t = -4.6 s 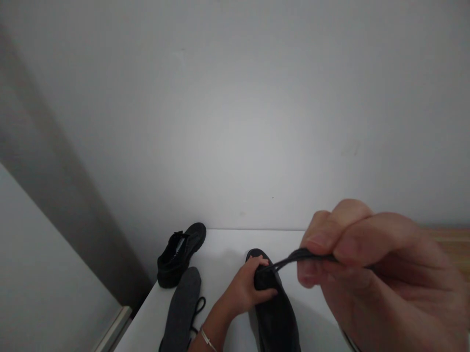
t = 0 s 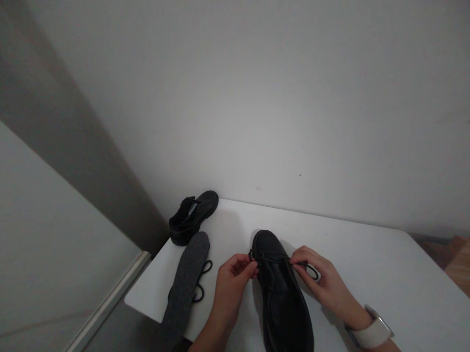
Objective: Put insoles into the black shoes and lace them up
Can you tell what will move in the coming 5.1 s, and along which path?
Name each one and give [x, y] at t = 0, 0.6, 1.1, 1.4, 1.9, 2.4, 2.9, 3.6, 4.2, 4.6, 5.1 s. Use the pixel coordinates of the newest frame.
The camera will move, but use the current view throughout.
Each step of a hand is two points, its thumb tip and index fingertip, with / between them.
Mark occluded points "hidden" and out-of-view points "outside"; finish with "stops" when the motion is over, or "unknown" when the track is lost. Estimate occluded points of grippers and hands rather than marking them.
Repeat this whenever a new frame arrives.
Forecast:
black shoelace: [272, 258] [272, 259] [273, 259] [274, 259] [274, 261] [281, 258] [280, 260] [291, 283] [279, 271] [276, 273] [276, 282]
left hand: [258, 262]/[255, 264] [260, 263]/[255, 265] [262, 265]/[259, 267] [260, 262]/[260, 266] [264, 267]/[263, 264] [271, 270]/[273, 263] [261, 261]/[269, 263] [253, 232]/[261, 235] [267, 271]/[260, 273] [263, 280]/[261, 292] [277, 298]/[267, 315]
right hand: [295, 264]/[291, 268] [293, 263]/[291, 268] [293, 264]/[291, 267] [293, 262]/[293, 265] [295, 267]/[290, 264] [292, 270]/[280, 265] [287, 264]/[280, 266] [345, 243]/[347, 239] [289, 268]/[294, 266] [291, 283]/[308, 299] [297, 306]/[322, 320]

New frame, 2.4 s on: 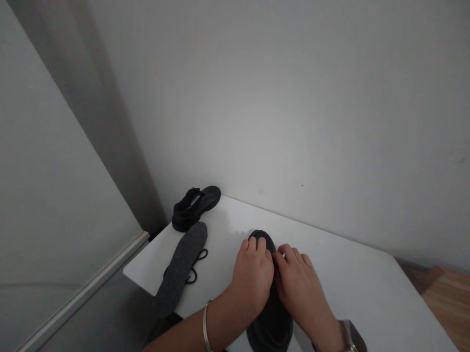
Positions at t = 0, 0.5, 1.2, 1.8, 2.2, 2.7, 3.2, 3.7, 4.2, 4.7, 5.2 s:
black shoelace: [274, 256] [273, 258] [289, 263] [272, 264] [268, 267] [269, 272] [270, 274] [270, 275] [284, 274] [272, 259] [268, 262]
left hand: [264, 265]/[266, 260] [256, 255]/[262, 259] [263, 218]/[269, 221] [262, 262]/[254, 264] [256, 271]/[253, 281] [268, 286]/[257, 299] [272, 294]/[257, 308] [260, 272]/[253, 288] [286, 277]/[282, 304] [229, 225]/[231, 226] [195, 225]/[194, 220]
right hand: [283, 268]/[272, 262] [279, 262]/[272, 263] [337, 239]/[339, 237] [282, 263]/[285, 263] [281, 277]/[295, 293] [286, 294]/[305, 310] [289, 302]/[304, 312] [289, 281]/[300, 296] [284, 260]/[273, 266] [320, 237]/[301, 240] [312, 261]/[300, 261]

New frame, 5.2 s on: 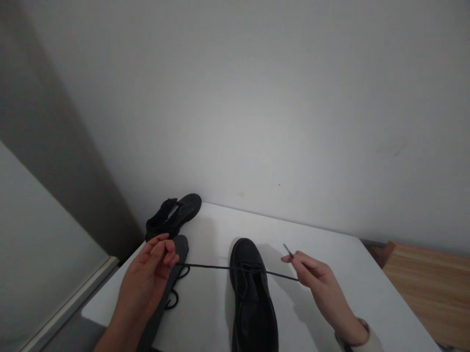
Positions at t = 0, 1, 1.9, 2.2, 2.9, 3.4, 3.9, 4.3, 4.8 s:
black shoe: [253, 296] [253, 296] [253, 296] [253, 296] [253, 296] [253, 296] [256, 297] [249, 314] [249, 314]
black shoelace: [249, 269] [250, 269] [251, 269] [249, 271] [247, 272] [244, 273] [263, 277] [261, 284] [255, 269]
left hand: [168, 244]/[167, 237] [234, 279]/[237, 281] [235, 277]/[241, 278] [238, 277]/[241, 278] [234, 282]/[245, 287] [235, 282]/[242, 280] [274, 336]/[262, 351] [272, 332]/[266, 306] [242, 265]/[247, 275]
right hand: [291, 259]/[281, 261] [271, 281]/[263, 283] [270, 282]/[262, 281] [266, 293]/[252, 282] [260, 281]/[253, 285] [257, 281]/[248, 286] [294, 268]/[287, 274] [282, 280]/[280, 290] [295, 239]/[289, 242]

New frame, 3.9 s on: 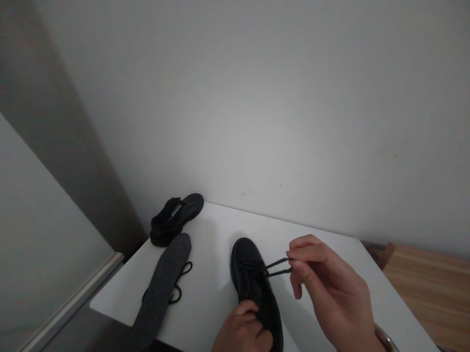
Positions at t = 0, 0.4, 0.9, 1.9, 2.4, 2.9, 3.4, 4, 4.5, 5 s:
black shoe: [256, 292] [249, 302] stops
black shoelace: [263, 270] [261, 276] [256, 263] [248, 275] [249, 275] [249, 273] [251, 272] [254, 272] stops
left hand: [274, 331]/[262, 346] [272, 326]/[267, 302] [243, 260]/[249, 270] [225, 282]/[230, 288] [232, 283]/[240, 287] [241, 299]/[252, 284] [242, 280]/[251, 288] [259, 264]/[257, 277] [257, 283]/[263, 289] [254, 281]/[260, 284]
right hand: [293, 262]/[286, 268] [281, 272]/[279, 281] [295, 236]/[288, 239] [268, 288]/[264, 295] [267, 287]/[259, 293] [264, 306]/[248, 288] [264, 280]/[255, 288] [255, 266]/[254, 274] [262, 259]/[251, 263] [254, 273]/[254, 271]

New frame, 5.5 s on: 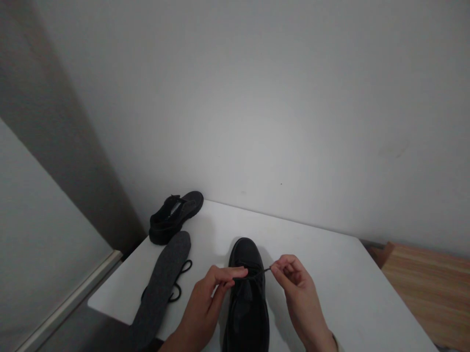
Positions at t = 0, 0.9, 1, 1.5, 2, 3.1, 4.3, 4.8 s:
black shoe: [247, 298] [247, 298] [247, 298] [247, 298] [247, 298] [247, 298] hidden [334, 273]
black shoelace: [254, 275] [259, 277] [255, 273] [259, 281] [256, 284] [252, 272] [360, 249] [360, 249]
left hand: [229, 279]/[237, 283] [262, 283]/[260, 287] [257, 280]/[257, 286] [253, 279]/[250, 284] [247, 289]/[255, 284] [246, 273]/[255, 276] [224, 289]/[226, 288] [163, 234]/[159, 219]
right hand: [272, 265]/[277, 267] [265, 273]/[265, 274] [259, 276]/[258, 265] [273, 281]/[269, 289] [266, 288]/[256, 276] [251, 269]/[250, 275] unknown

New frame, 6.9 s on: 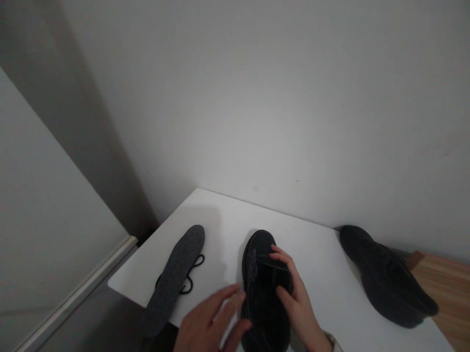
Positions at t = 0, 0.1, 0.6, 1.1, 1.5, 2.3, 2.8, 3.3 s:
black shoe: [266, 290] [265, 291] [267, 297] [271, 287] [271, 287] [271, 287] [272, 289] [274, 298]
gray felt insole: [175, 278] [175, 278] [179, 278] [217, 312] outside [284, 322] [319, 338] [287, 302]
left hand: [243, 324]/[244, 299] [207, 282]/[203, 264] [180, 263]/[175, 253] [215, 308]/[208, 292] [211, 314]/[215, 298] [219, 295]/[231, 272] outside/[280, 313] outside/[293, 338]
right hand: [277, 282]/[273, 259] [277, 282]/[273, 259] [279, 282]/[272, 255] [258, 317]/[260, 271] outside/[237, 301] outside outside [300, 326]/[299, 341]

